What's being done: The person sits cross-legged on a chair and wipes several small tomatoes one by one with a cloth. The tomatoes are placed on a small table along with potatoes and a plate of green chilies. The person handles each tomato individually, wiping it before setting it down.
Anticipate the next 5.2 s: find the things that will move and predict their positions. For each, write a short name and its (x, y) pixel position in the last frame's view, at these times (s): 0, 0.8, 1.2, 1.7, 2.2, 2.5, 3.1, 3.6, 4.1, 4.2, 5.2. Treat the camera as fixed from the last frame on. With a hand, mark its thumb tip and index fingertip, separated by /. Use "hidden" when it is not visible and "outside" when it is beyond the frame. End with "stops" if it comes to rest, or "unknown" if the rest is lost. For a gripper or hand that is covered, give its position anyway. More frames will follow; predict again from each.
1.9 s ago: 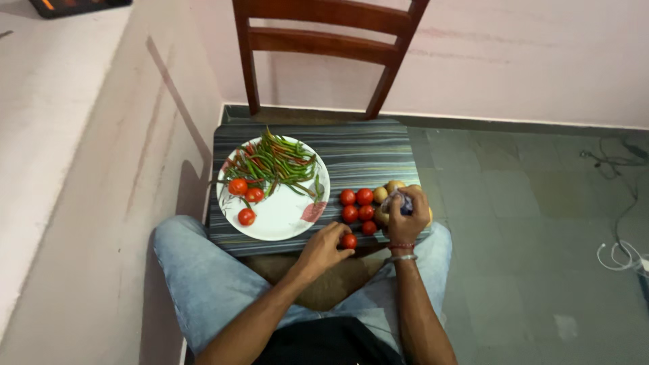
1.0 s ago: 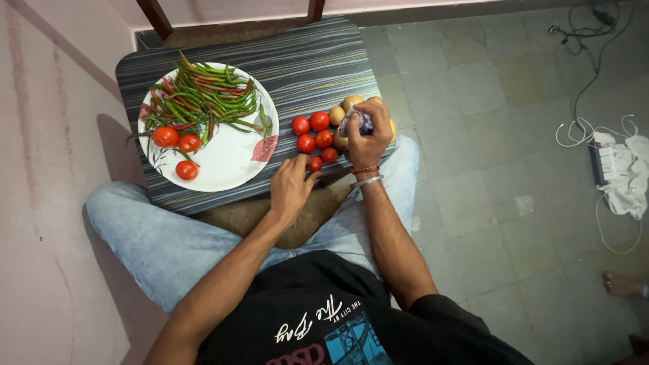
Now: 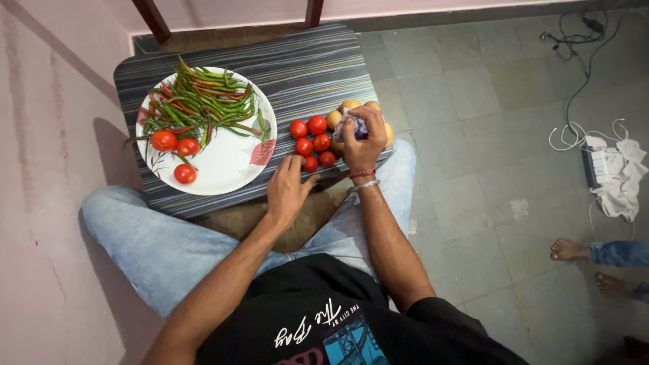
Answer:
small red tomato: (185, 173) (201, 166) (209, 162) (272, 153) (273, 166) (272, 169) (263, 167) (263, 170) (266, 169) (265, 172) (269, 178)
blue and white cloth: (353, 127) (344, 137) (336, 143) (294, 166) (292, 167) (293, 167) (285, 172) (281, 182) (285, 185) stops
left hand: (318, 176)/(302, 161) (208, 164)/(175, 150) (223, 161)/(203, 152) (261, 145)/(278, 148) (267, 150)/(280, 154) (270, 151)/(280, 152) (249, 149)/(267, 159) (255, 152)/(269, 166) (260, 154)/(274, 165) (257, 152)/(271, 167) (261, 156)/(276, 168)
right hand: (350, 119)/(352, 113) (340, 129)/(342, 123) (331, 135)/(333, 128) (286, 163)/(285, 153) (283, 166)/(282, 152) (284, 167)/(287, 154) (279, 177)/(280, 159) (275, 185)/(276, 166) stops

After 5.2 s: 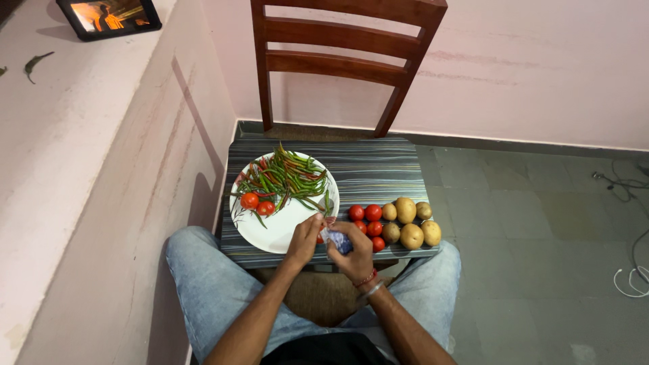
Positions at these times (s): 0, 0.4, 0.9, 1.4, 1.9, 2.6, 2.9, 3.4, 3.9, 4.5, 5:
small red tomato: (320, 234) (319, 230) (297, 218) (297, 218) (296, 216) (313, 230) (314, 235) (316, 235) (307, 227) (312, 226) (313, 230)
blue and white cloth: (338, 240) (343, 235) (316, 250) (306, 238) (317, 228) (332, 233) (328, 236) (333, 229) (319, 235) (323, 241) (322, 239)
white plate of chilies and tomatoes: (285, 202) (285, 202) (284, 201) (276, 193) stops
left hand: (318, 215)/(327, 228) (312, 212)/(323, 227) (285, 203)/(300, 214) (285, 202)/(299, 215) (284, 202)/(298, 213) (304, 211)/(318, 224) (305, 212)/(320, 228) (308, 213)/(322, 222) (296, 207)/(315, 224) (303, 208)/(318, 226) (308, 212)/(320, 227)
right hand: (330, 240)/(334, 226) (337, 238)/(337, 224) (312, 256)/(308, 235) (306, 245)/(302, 227) (314, 232)/(313, 215) (326, 235)/(328, 220) (319, 239)/(326, 221) (325, 235)/(331, 214) (322, 248)/(317, 226) stops

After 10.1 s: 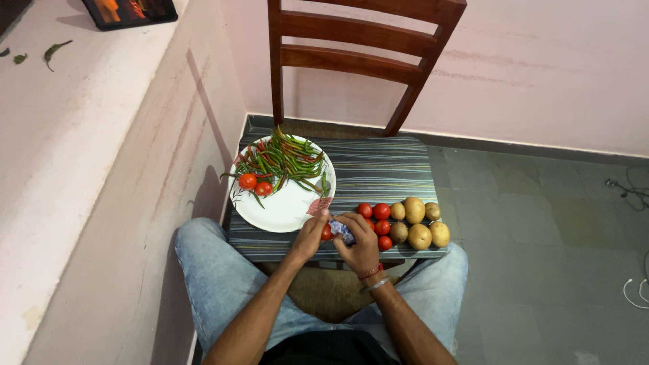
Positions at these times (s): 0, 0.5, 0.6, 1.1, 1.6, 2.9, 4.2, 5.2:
small red tomato: (327, 231) (323, 227) (325, 230) (324, 227) (331, 217) (333, 221) (328, 219) (327, 217)
left hand: (323, 211)/(331, 229) (317, 207)/(329, 226) (320, 209)/(331, 224) (320, 209)/(332, 222) (329, 215)/(340, 216) (326, 213)/(337, 222) (335, 221)/(336, 219) (324, 210)/(337, 209)
right hand: (338, 235)/(336, 218) (337, 238)/(335, 222) (338, 235)/(337, 219) (339, 238)/(336, 223) (344, 232)/(344, 216) (345, 227)/(347, 209) (346, 227)/(347, 210) (339, 231)/(339, 215)

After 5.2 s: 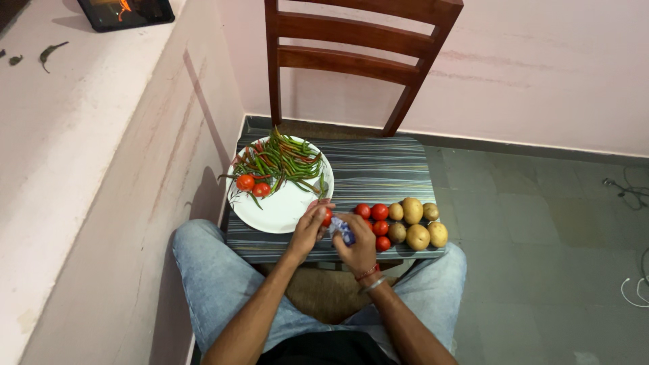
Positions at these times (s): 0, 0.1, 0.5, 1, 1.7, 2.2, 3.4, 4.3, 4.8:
left hand: (323, 210)/(335, 209) (320, 208)/(331, 206) (321, 212)/(332, 215) (325, 214)/(336, 216) (326, 211)/(334, 210) (323, 211)/(333, 207) (330, 216)/(338, 214) (312, 210)/(328, 213) (316, 208)/(328, 231)

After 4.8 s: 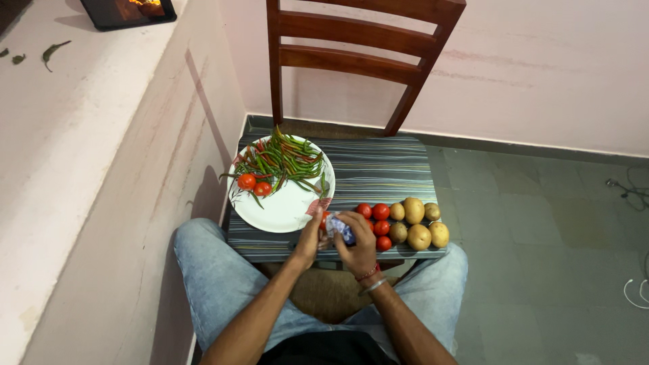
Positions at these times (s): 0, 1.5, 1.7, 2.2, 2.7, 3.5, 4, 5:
left hand: (317, 208)/(328, 231) (314, 207)/(326, 229) (322, 210)/(328, 234) (315, 207)/(325, 231) (318, 207)/(326, 231) (319, 208)/(326, 232) (324, 211)/(333, 220) (328, 215)/(335, 223)

